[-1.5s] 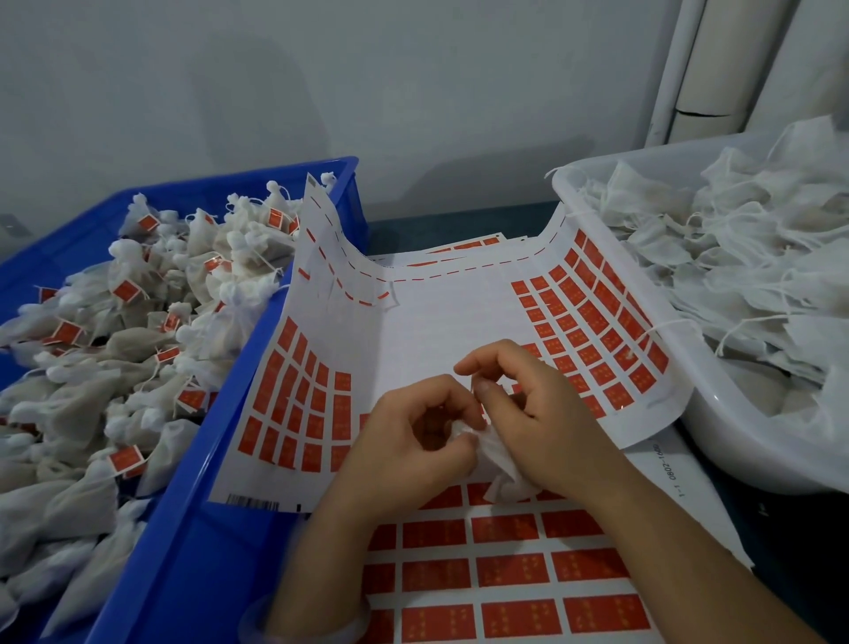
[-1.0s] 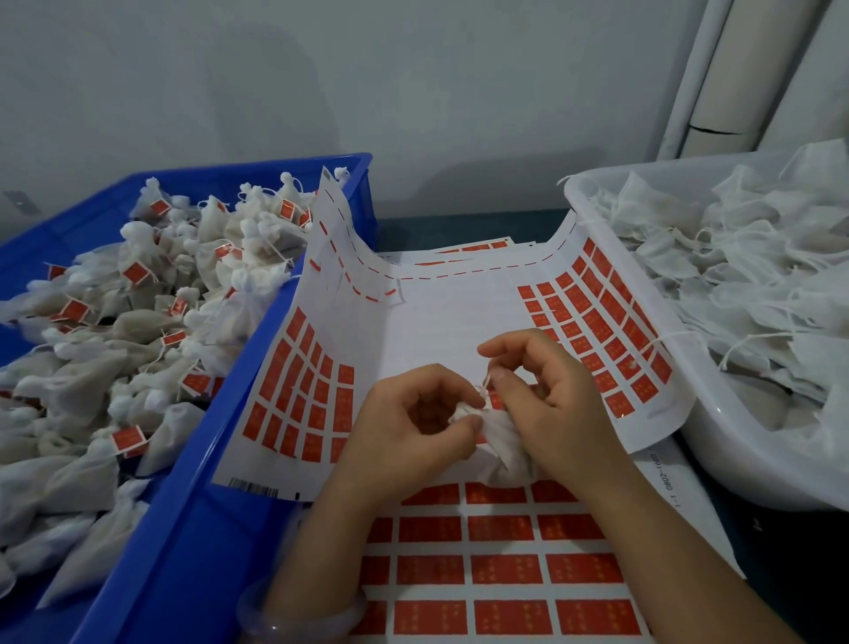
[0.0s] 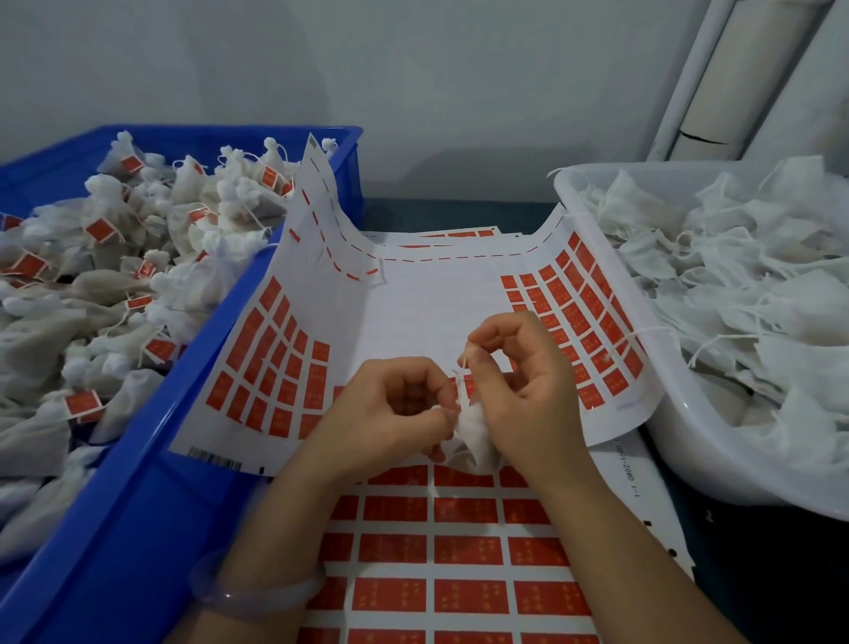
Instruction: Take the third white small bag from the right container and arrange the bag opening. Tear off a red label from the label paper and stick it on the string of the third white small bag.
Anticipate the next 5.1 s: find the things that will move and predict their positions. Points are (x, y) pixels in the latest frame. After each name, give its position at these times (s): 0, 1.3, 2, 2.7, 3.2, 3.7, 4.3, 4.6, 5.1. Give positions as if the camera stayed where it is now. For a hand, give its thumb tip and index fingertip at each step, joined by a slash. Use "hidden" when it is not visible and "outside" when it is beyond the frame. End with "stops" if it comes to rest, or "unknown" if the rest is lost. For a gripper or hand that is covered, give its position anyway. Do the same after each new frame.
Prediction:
small white drawstring bag: (471, 440) (456, 428) (454, 433) (452, 424) (449, 437) (463, 507) (458, 521) (459, 522) (461, 511)
left hand: (448, 417)/(461, 418) (458, 393)/(453, 407) (448, 389)/(457, 403) (452, 370)/(456, 389) (445, 385)/(449, 423) (474, 440)/(477, 463) (484, 453)/(492, 478) (483, 454)/(490, 479) (475, 447)/(476, 472)
right hand: (463, 346)/(466, 339) (483, 336)/(496, 321) (490, 335)/(508, 330) (492, 334)/(493, 317) (488, 340)/(507, 323) (492, 337)/(492, 321) (457, 373)/(451, 351) (461, 376)/(476, 347) (443, 379)/(451, 339)

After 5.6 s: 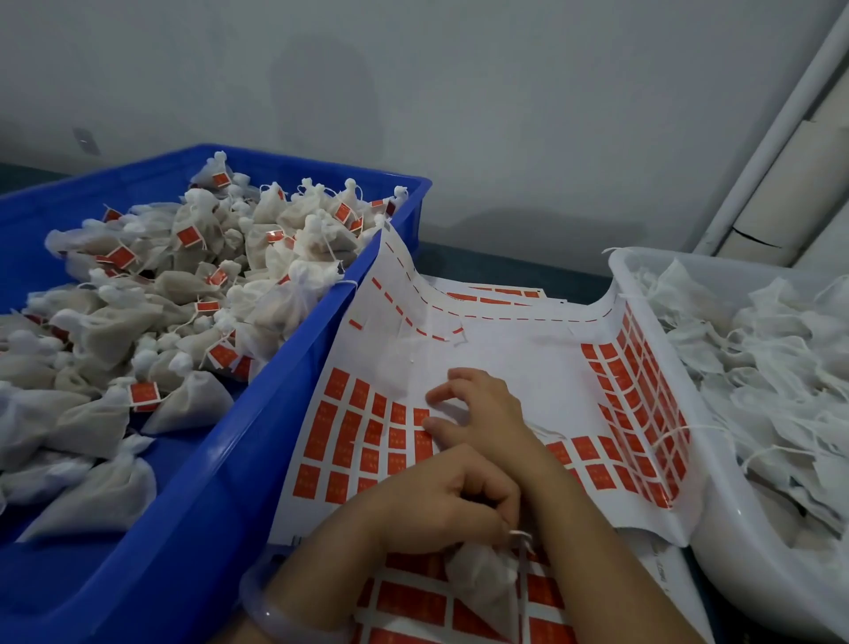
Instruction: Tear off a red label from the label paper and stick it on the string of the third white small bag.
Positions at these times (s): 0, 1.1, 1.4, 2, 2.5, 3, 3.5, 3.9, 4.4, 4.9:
small white drawstring bag: (484, 582) (487, 587) (486, 587) (487, 588) (488, 587) (487, 584) (488, 588) (489, 589) (464, 461) (466, 456)
red label sticker: (422, 429) (422, 429) (422, 429) (422, 429) (422, 429) (422, 429) (423, 428) (449, 398) (547, 365) (526, 388)
left hand: (511, 525)/(515, 544) (511, 523)/(515, 544) (513, 523)/(515, 543) (514, 524)/(511, 546) (514, 527)/(513, 547) (510, 521)/(510, 542) (516, 524)/(514, 549) (520, 523)/(517, 547) (473, 406)/(486, 417) (475, 399)/(480, 394)
right hand: (414, 414)/(418, 393) (415, 419)/(418, 396) (418, 421)/(419, 396) (419, 419)/(422, 394) (419, 420)/(425, 398) (416, 402)/(418, 398) (414, 405)/(423, 409) (455, 377)/(456, 377) (560, 353)/(568, 347) (528, 389)/(522, 384)

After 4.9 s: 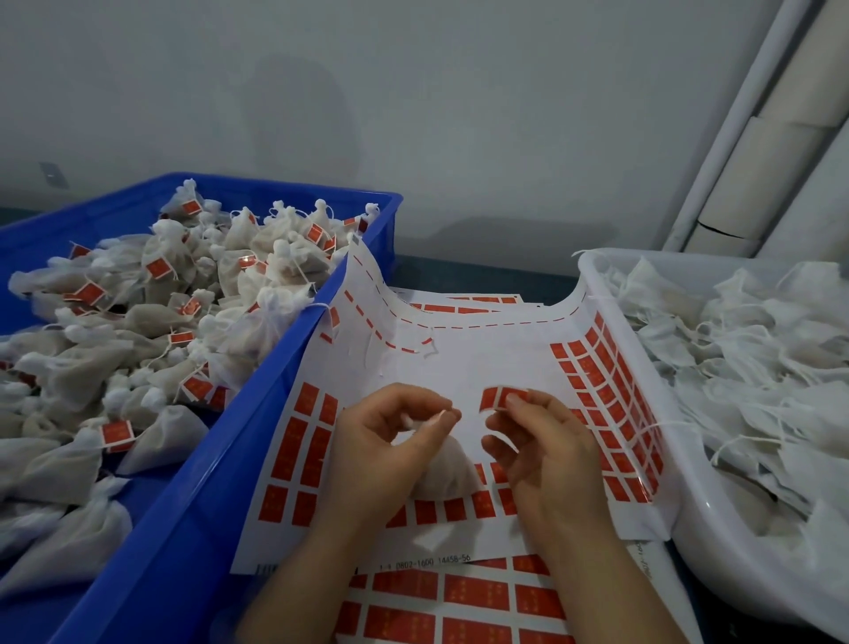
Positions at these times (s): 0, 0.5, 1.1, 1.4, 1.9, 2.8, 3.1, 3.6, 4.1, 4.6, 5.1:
small white drawstring bag: (446, 470) (448, 485) (452, 498) (450, 503) (455, 507) (450, 496) stops
red label sticker: (501, 397) (531, 390) (497, 401) (467, 419) (469, 422) (462, 414) stops
left hand: (452, 413)/(455, 407) (442, 423)/(458, 426) (464, 440)/(480, 386) (462, 446)/(479, 379) (461, 453)/(482, 382) (467, 427)/(469, 414) (452, 419)/(464, 418) (457, 420)/(441, 404) (459, 419)/(464, 398) (452, 414)/(457, 396) (452, 414)/(457, 398)
right hand: (504, 397)/(496, 394) (521, 392)/(514, 388) (497, 396)/(484, 399) (465, 415)/(458, 417) (465, 419)/(461, 420) (460, 414)/(473, 408) (464, 413)/(463, 402) (466, 414)/(456, 407) (468, 410)/(455, 404) (468, 418)/(465, 393) (464, 407)/(471, 404)

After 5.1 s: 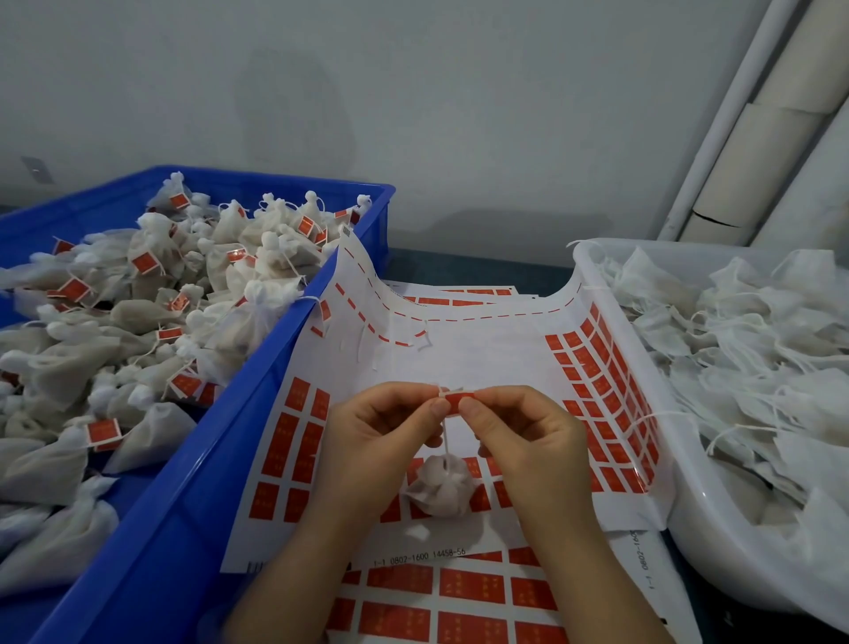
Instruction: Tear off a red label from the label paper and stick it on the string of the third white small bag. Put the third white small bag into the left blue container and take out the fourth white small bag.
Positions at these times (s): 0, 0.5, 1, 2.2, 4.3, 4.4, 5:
left hand: (446, 407)/(450, 390) (444, 406)/(451, 396) (444, 408)/(453, 397) (452, 409)/(459, 410) unknown
right hand: (458, 400)/(465, 397) (460, 403)/(468, 399) (456, 406)/(454, 401) (470, 404)/(463, 390) (279, 264)/(288, 279) (310, 258)/(310, 242) (608, 278)/(607, 288)

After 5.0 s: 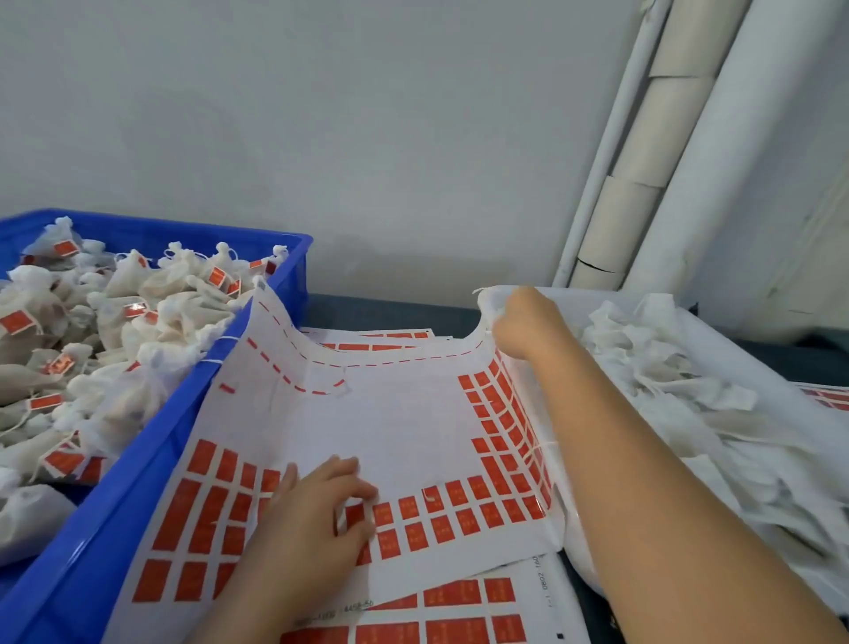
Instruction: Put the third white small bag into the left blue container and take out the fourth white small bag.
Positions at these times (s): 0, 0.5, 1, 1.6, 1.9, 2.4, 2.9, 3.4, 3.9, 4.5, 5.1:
small white drawstring bag: hidden hidden (542, 356) (548, 338) (551, 325) (505, 299) (352, 491) (349, 495) (353, 509) (357, 523) (356, 508)
left hand: (383, 505)/(385, 477) (384, 506)/(385, 483) (386, 503)/(386, 478) (383, 501)/(386, 480) (383, 500)/(386, 479) (383, 501)/(383, 468) (348, 433)/(355, 435) (352, 447)/(346, 430) (373, 457)/(376, 462) (366, 467)/(369, 483) (357, 445)/(365, 451)
right hand: (503, 324)/(503, 333) (534, 392)/(541, 393) (560, 340)/(555, 341) (554, 324)/(549, 288) (558, 285)/(580, 253) (510, 238)/(536, 205) (355, 444)/(369, 405) (377, 456)/(368, 440) (381, 447)/(379, 447) (424, 419)/(419, 421) (398, 437)/(384, 477)

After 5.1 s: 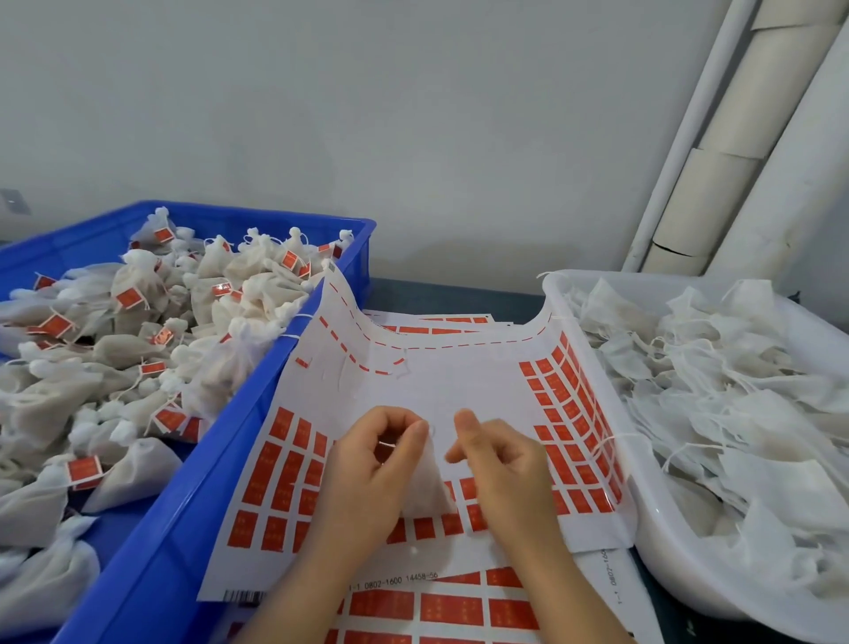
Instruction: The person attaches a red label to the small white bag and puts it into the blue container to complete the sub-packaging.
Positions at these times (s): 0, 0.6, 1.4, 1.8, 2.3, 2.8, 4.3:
small white drawstring bag: (422, 481) (426, 484) (438, 464) (421, 442) (443, 475) (443, 471) (428, 499)
left hand: (423, 421)/(431, 427) (437, 443)/(447, 458) (434, 435)/(429, 439) (436, 446)/(425, 431) (430, 475)/(419, 471) (424, 469)/(440, 458) (450, 462)/(463, 453)
right hand: (466, 415)/(449, 453) (444, 422)/(436, 435) (461, 422)/(447, 428) (451, 433)/(430, 433) (448, 420)/(443, 435) (450, 425)/(446, 438) (442, 435)/(420, 432)

